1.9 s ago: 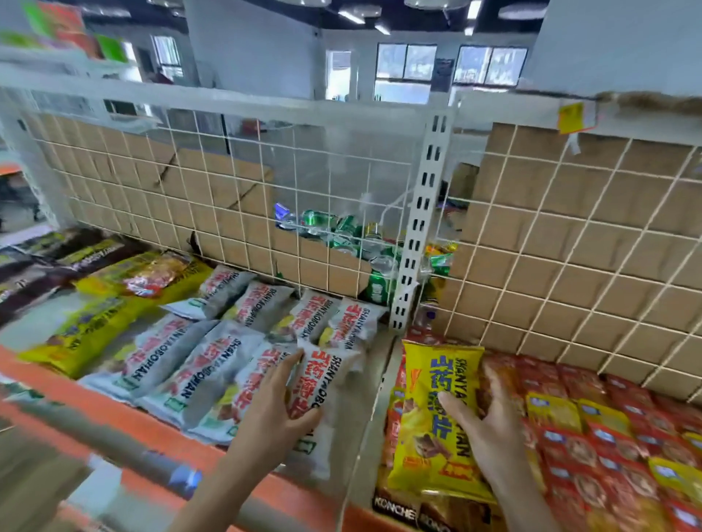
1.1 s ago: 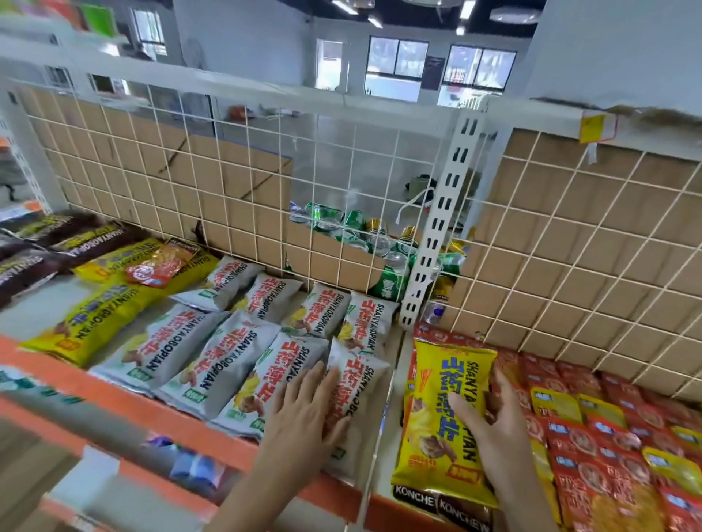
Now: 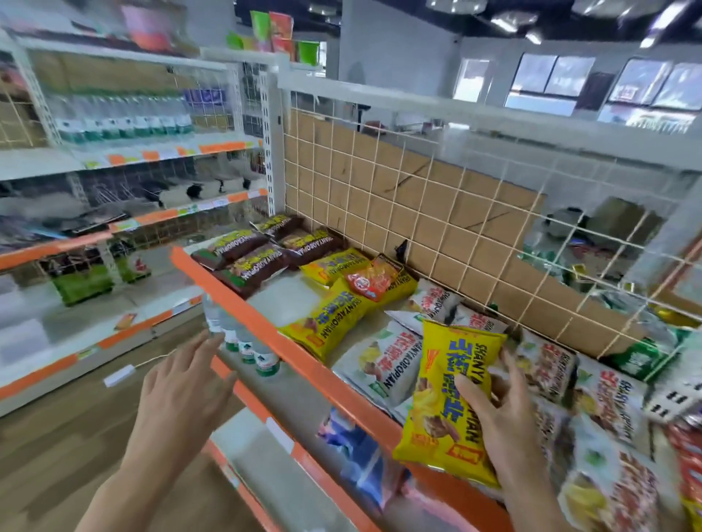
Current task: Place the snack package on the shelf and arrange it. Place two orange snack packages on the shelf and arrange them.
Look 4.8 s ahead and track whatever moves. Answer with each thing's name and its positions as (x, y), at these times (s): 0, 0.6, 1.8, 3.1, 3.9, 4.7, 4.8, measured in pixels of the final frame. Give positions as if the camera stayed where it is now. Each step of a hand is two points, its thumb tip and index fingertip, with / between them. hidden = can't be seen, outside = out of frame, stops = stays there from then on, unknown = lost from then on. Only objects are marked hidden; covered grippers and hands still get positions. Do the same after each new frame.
yellow yam chip bag: (452, 400) (341, 309) (287, 277) (298, 273) stops
orange Konchew snack packet: (375, 277) (375, 277) (375, 277) (375, 277) (432, 309) (402, 377) (399, 407)
orange Konchew snack packet: hidden hidden hidden hidden (380, 280) (355, 288) (351, 301)
left hand: (231, 380)/(220, 339) (183, 309)/(180, 280) (250, 240)/(260, 235) (323, 256)/(333, 251) (385, 282)/(385, 253) (360, 287)/(375, 264) (355, 300)/(373, 274)
right hand: (457, 377)/(494, 333) (342, 287)/(385, 272) (297, 271)/(337, 255) (374, 272)/(397, 278) (436, 304)/(439, 307) (413, 356)/(426, 394) (411, 383)/(420, 431)

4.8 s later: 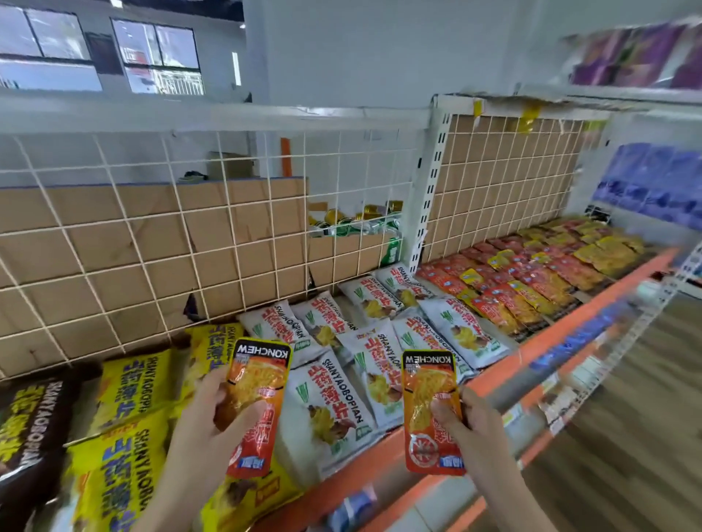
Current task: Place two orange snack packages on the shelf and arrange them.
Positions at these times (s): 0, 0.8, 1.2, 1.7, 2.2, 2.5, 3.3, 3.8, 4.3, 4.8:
orange Konchew snack packet: (432, 412) (647, 410) outside (686, 318) (614, 281) (581, 270) (593, 246) (585, 258) (561, 276) (568, 278)
orange Konchew snack packet: (254, 407) (489, 368) (572, 345) (556, 296) (538, 282) (540, 279) (574, 267) (554, 265) (544, 291) (542, 291)
left hand: (264, 399)/(236, 356) (497, 365)/(467, 332) (567, 346)/(545, 315) (555, 300)/(525, 275) (536, 282)/(503, 265) (535, 280)/(501, 265) (558, 277)/(554, 262) (546, 264)/(530, 261) (530, 288)/(507, 268) (527, 288)/(505, 269)
right hand: (427, 387)/(433, 408) (639, 402)/(640, 405) outside (677, 312)/(677, 324) (609, 277)/(613, 285) (572, 267)/(581, 273) (574, 256)/(551, 258) (551, 270)/(551, 272) (551, 277)/(546, 261) (556, 276)/(558, 266)

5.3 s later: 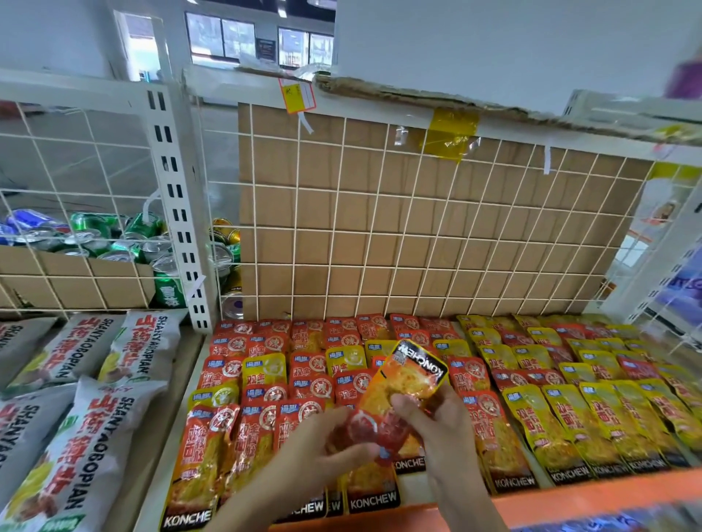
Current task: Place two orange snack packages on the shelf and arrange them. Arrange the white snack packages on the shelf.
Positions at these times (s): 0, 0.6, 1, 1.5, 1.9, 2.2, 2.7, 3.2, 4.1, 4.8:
orange Konchew snack packet: (395, 400) (366, 437) (417, 431) (411, 438) stops
left hand: (379, 442)/(377, 431) (358, 402)/(346, 390) (300, 402)/(307, 391) (255, 415)/(265, 411) (183, 442)/(192, 425) (50, 469)/(58, 439) outside (35, 360)/(52, 326) (106, 363)/(121, 316) (100, 383)/(119, 318)
right hand: (381, 402)/(398, 382) (372, 440)/(374, 417) (420, 437)/(429, 411) (414, 450)/(429, 420) (379, 435)/(388, 402) (285, 408)/(294, 365) (174, 406)/(179, 360) (105, 351)/(128, 312) (106, 361)/(133, 313) (107, 350)/(129, 310)

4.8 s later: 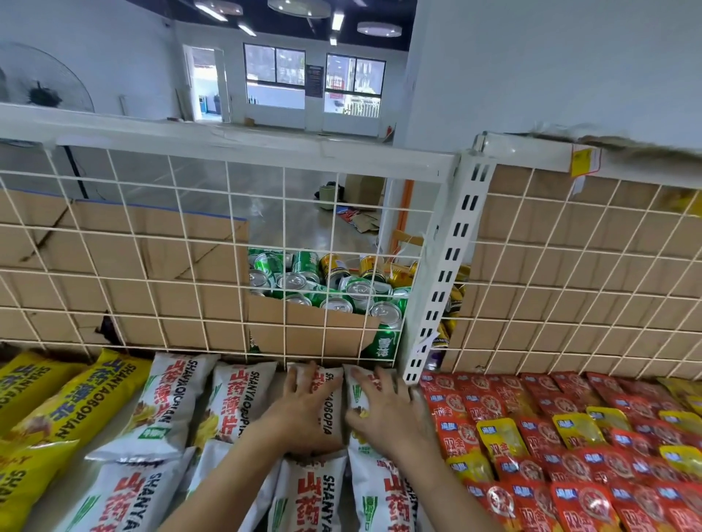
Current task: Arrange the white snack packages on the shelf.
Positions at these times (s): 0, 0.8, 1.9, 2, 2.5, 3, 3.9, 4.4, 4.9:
white yam chip bag: (159, 406) (159, 406) (171, 398) (170, 398) (174, 405) (183, 413) (182, 413) (178, 415) (191, 413)
white yam chip bag: (236, 401) (236, 401) (235, 403) (238, 401) (255, 404) (253, 408) (258, 413) (261, 413) (252, 411)
left hand: (347, 441)/(340, 369) (335, 421)/(325, 369) (169, 415)/(191, 368) (172, 414)/(194, 363) (186, 419)/(203, 361) (201, 434)/(213, 364) (201, 430)/(170, 362) (187, 436)/(192, 374) (203, 429)/(226, 384)
right hand: (348, 405)/(353, 361) (361, 414)/(374, 373) (212, 413)/(228, 368) (204, 409)/(220, 367) (217, 414)/(239, 364) (219, 416)/(237, 360) (218, 355)/(224, 357) (232, 371)/(233, 371) (219, 409)/(240, 365)

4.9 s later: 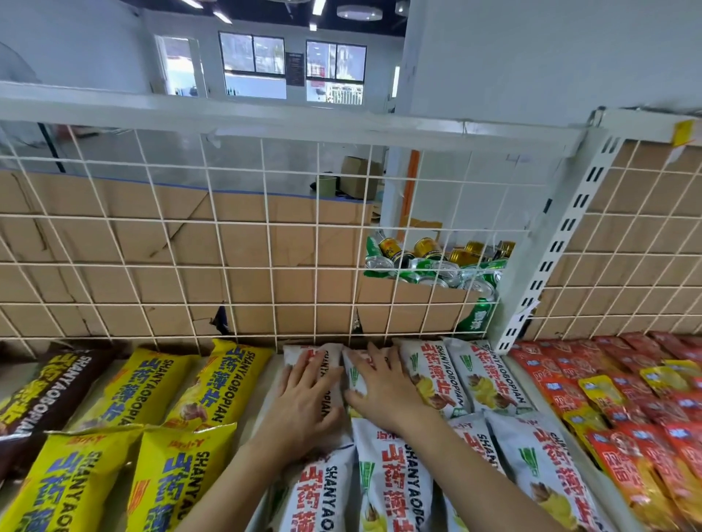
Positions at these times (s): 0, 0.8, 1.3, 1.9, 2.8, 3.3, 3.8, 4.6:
white yam chip bag: (543, 474) (543, 474) (543, 474) (543, 474) (543, 474) (543, 474) (582, 489) (561, 471)
left hand: (343, 404)/(341, 363) (381, 384)/(382, 351) (404, 393)/(395, 348) (404, 387)/(391, 340) (373, 375)/(348, 342) (402, 382)/(392, 344) (494, 371)/(494, 342) (511, 366)/(509, 357)
right hand: (343, 386)/(349, 345) (402, 360)/(403, 332) (404, 389)/(403, 341) (403, 382)/(397, 339) (438, 363)/(447, 341) (496, 384)/(505, 349) (545, 487)/(547, 401) (521, 479)/(533, 425)

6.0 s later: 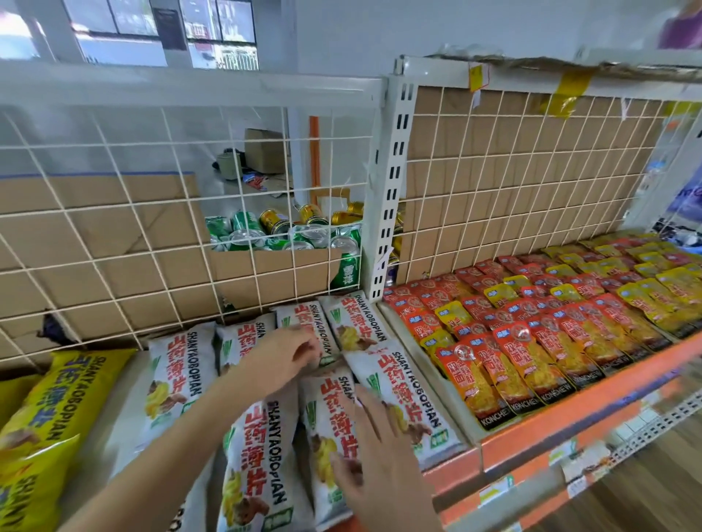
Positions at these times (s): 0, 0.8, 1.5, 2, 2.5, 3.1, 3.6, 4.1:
white yam chip bag: (335, 437) (328, 425) (332, 422) (328, 424) (331, 433) stops
white yam chip bag: (263, 461) (263, 461) (263, 461) (263, 461) (257, 452) (264, 445) (260, 447) (267, 437)
left hand: (318, 348)/(319, 349) (317, 354)/(310, 371) (325, 341)/(321, 354) (308, 339)/(304, 348) (257, 377)/(255, 377) (253, 364)/(259, 369) (260, 364)/(258, 370) (256, 362)/(251, 371)
right hand: (328, 451)/(336, 393) (290, 510)/(317, 413) (287, 516)/(344, 407) (296, 479)/(346, 415) (219, 497)/(242, 437) (217, 471)/(247, 400) (209, 498)/(245, 417) (206, 521)/(262, 435)

